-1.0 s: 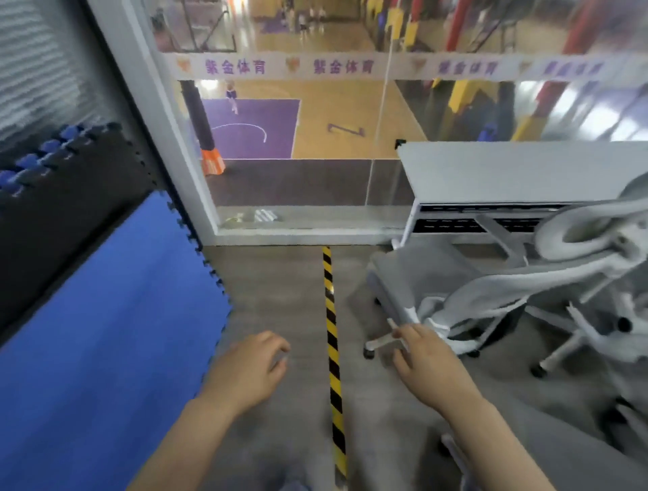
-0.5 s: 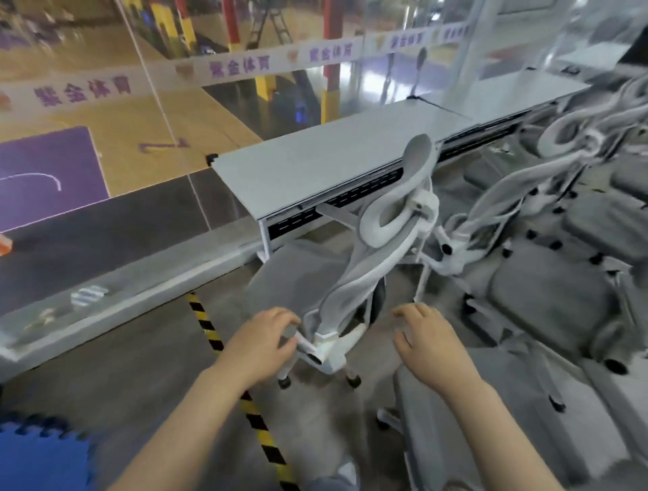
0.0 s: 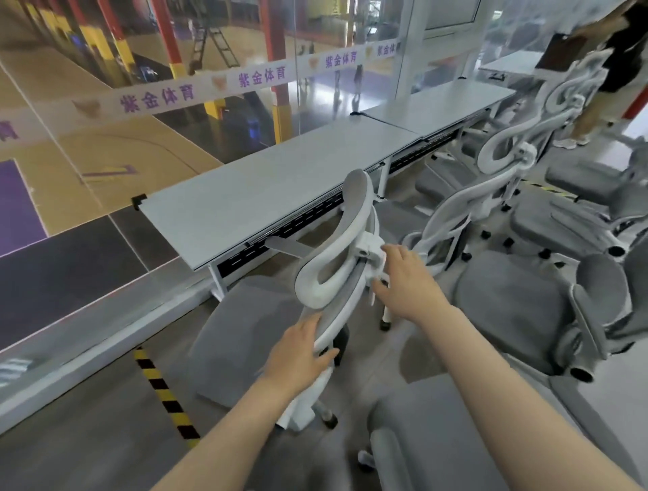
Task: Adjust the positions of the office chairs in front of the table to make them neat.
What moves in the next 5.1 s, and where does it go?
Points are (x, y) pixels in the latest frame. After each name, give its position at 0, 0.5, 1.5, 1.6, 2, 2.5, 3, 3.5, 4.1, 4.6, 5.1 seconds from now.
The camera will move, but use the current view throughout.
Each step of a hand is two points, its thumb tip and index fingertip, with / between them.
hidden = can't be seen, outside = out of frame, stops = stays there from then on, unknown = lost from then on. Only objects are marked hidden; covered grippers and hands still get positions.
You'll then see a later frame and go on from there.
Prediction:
gray mesh office chair with white frame: (299, 309) (292, 305) (312, 307) (317, 305) (330, 306) (334, 293) (333, 294) (332, 297) (328, 307) stops
left hand: (338, 346)/(321, 311) (326, 338)/(319, 314) (327, 342)/(326, 319) (334, 343)/(333, 321) (346, 337)/(346, 315) (351, 315)/(349, 295) (347, 319)/(347, 299) (343, 321)/(342, 295) (341, 419)/(353, 394) outside outside
right hand: (373, 275)/(384, 246) (340, 247)/(360, 231) (373, 259)/(393, 246) (380, 260)/(399, 247) (395, 258)/(415, 245) (394, 240)/(416, 230) (394, 243)/(415, 232) (400, 253)/(420, 235) (452, 431)/(455, 407) outside outside

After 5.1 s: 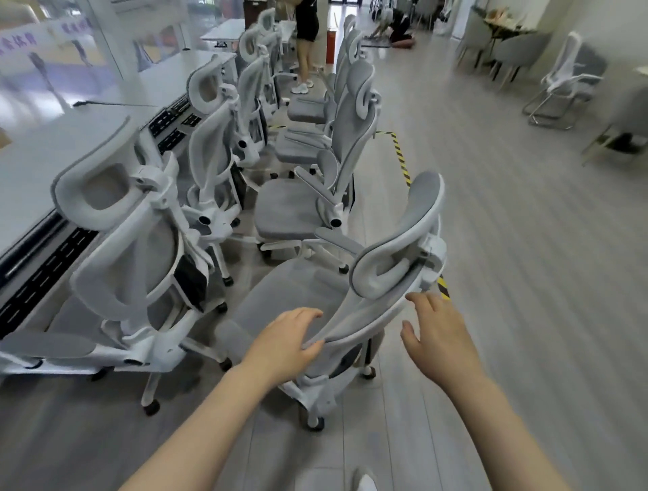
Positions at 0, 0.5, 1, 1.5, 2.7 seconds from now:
gray mesh office chair with white frame: (339, 309) (351, 305) (349, 294) (337, 283) (331, 265)
left hand: (324, 334)/(323, 306) (392, 323)/(377, 295) (412, 303)/(393, 277) (405, 274)/(384, 257) (395, 255)/(373, 245)
right hand: (406, 322)/(408, 297) (414, 271)/(437, 226) (427, 233)/(431, 207) (410, 222)/(405, 189) (402, 209)/(395, 176)

